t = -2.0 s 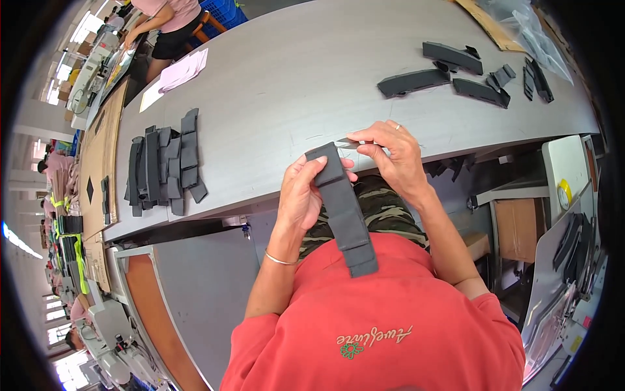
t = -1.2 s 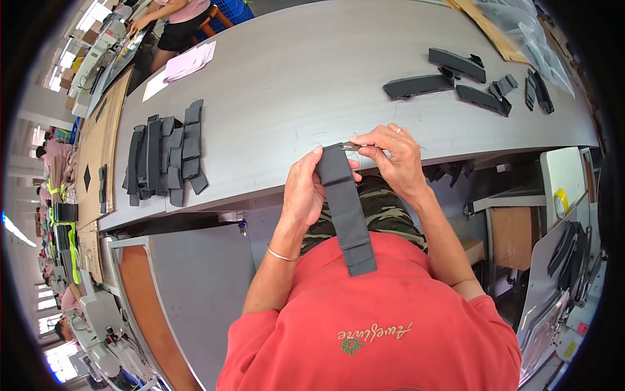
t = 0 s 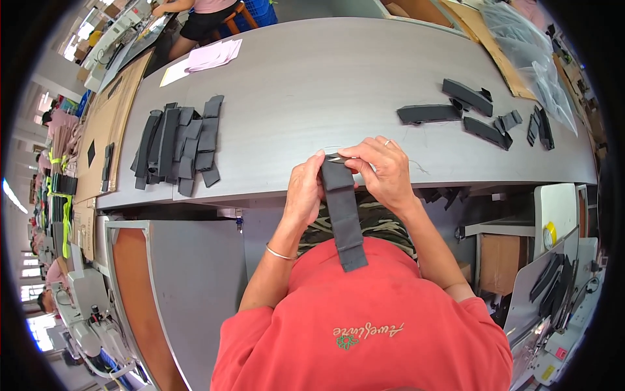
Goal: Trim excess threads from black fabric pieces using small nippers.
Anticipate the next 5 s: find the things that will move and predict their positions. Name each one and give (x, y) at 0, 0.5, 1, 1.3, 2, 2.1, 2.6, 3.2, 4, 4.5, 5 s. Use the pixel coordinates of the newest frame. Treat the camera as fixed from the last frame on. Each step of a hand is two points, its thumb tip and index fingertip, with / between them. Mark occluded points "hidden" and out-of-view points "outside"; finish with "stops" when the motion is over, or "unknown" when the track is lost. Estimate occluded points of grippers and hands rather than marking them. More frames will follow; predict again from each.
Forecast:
black fabric strap with loops: (344, 211) (335, 192) (331, 167) (324, 162) (342, 136) (349, 137) (368, 107) (332, 115) (326, 120) (292, 110) (301, 121)
small thread nippers with yellow cord: (346, 159) (347, 157) (343, 116) (348, 114) (383, 111) (389, 120) (403, 121) (367, 143) (370, 139) (370, 125) (352, 127)
left hand: (316, 151)/(340, 160) (306, 138)/(329, 146) (310, 129)/(330, 135) (295, 135)/(315, 138) (337, 155)/(335, 131) (342, 157)/(341, 125) (339, 125)/(329, 91) (323, 104)/(332, 107) (326, 119)/(323, 111) (316, 128)/(305, 121) (320, 134)/(318, 115)
right hand: (351, 160)/(346, 153) (337, 162)/(336, 145) (330, 120)/(332, 124) (334, 117)/(336, 123) (371, 116)/(363, 110) (375, 124)/(366, 115) (380, 124)/(378, 111) (360, 149)/(356, 134) (357, 143)/(360, 138) (361, 129)/(355, 115) (354, 127)/(347, 123)

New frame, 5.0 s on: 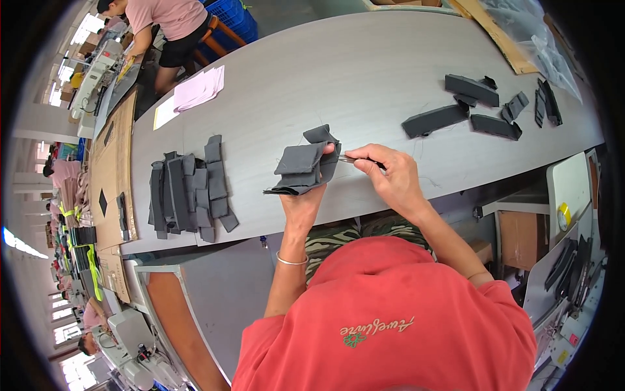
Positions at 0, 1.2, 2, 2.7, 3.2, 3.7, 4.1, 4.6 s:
black fabric strap with loops: (305, 164) (309, 167) (314, 151) (293, 160) (299, 160) (298, 159) (300, 161) (318, 175)
small thread nippers with yellow cord: (357, 160) (353, 162) (361, 164) (358, 167) (331, 157) (327, 158) (348, 165) (342, 144)
left hand: (326, 172)/(321, 156) (332, 173)/(327, 153) (309, 160)/(310, 147) (308, 170)/(297, 153) (322, 176)/(306, 148) (323, 174)/(309, 150) (298, 157)/(295, 153) (320, 169)/(298, 142)
right hand: (360, 161)/(352, 156) (359, 164)/(354, 159) (355, 169)/(350, 159) (349, 174)/(345, 163) (328, 162)/(332, 156) (334, 158)/(335, 158) (351, 166)/(346, 162) (342, 147)/(338, 137)

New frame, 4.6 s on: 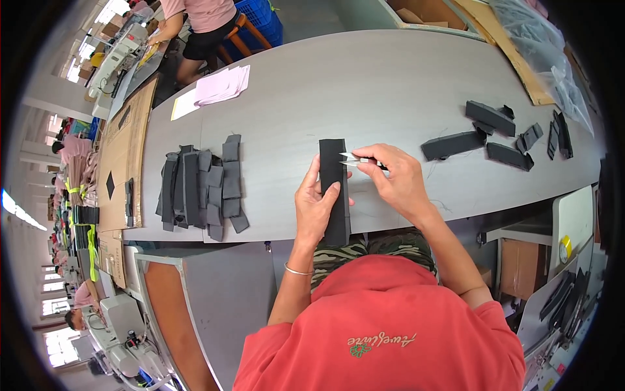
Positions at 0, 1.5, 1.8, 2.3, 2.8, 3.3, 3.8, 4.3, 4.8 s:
black fabric strap with loops: (335, 188) (346, 187) (344, 181) (353, 185) (353, 181) (356, 185) (336, 165) stops
small thread nippers with yellow cord: (363, 160) (359, 204) (366, 192) (368, 157) (363, 169) (357, 175) (361, 184) (354, 190) (350, 191)
left hand: (338, 182)/(318, 153) (334, 172)/(328, 169) (340, 176)/(325, 168) (351, 187)/(349, 162) (351, 180)/(342, 151) (358, 183)/(347, 153) (334, 167)/(327, 154) (331, 165)/(323, 154) (330, 165)/(322, 153)
right hand: (363, 163)/(360, 153) (362, 196)/(350, 191) (359, 196)/(349, 185) (359, 160)/(351, 146) (367, 170)/(365, 161) (367, 173)/(361, 168) (363, 184)/(361, 177) (359, 192)/(356, 185) (353, 191)/(356, 186)

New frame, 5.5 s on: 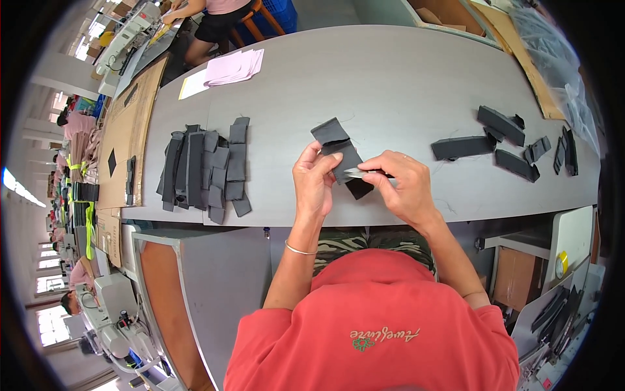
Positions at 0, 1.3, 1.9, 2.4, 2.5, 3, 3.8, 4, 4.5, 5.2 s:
black fabric strap with loops: (345, 158) (361, 180) (355, 173) (350, 184) (353, 183) (362, 187) (346, 162) (350, 165) (353, 167) (342, 161)
small thread nippers with yellow cord: (364, 173) (383, 159) (373, 168) (377, 162) (373, 161) (389, 159) (380, 174) (385, 182) (379, 187) (388, 171)
left hand: (338, 153)/(332, 139) (350, 164)/(358, 144) (363, 170)/(352, 147) (352, 170)/(350, 149) (357, 172)/(353, 151) (328, 157)/(364, 159) (350, 183)/(355, 168) (354, 184)/(358, 168) (357, 186)/(360, 172) (345, 163)/(350, 156)
right hand: (367, 175)/(367, 171) (366, 158)/(365, 152) (365, 168)/(361, 165) (368, 162)/(364, 159) (369, 159)/(366, 153) (374, 165)/(371, 166) (369, 181)/(373, 176) (369, 185)/(372, 184) (363, 190)/(366, 187) (387, 176)/(384, 165)

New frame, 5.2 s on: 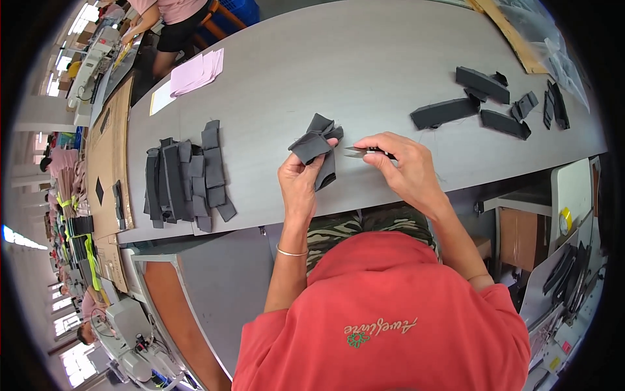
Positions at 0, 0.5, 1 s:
left hand: (320, 150)/(325, 141) (329, 159)/(332, 146) (330, 161)/(334, 147)

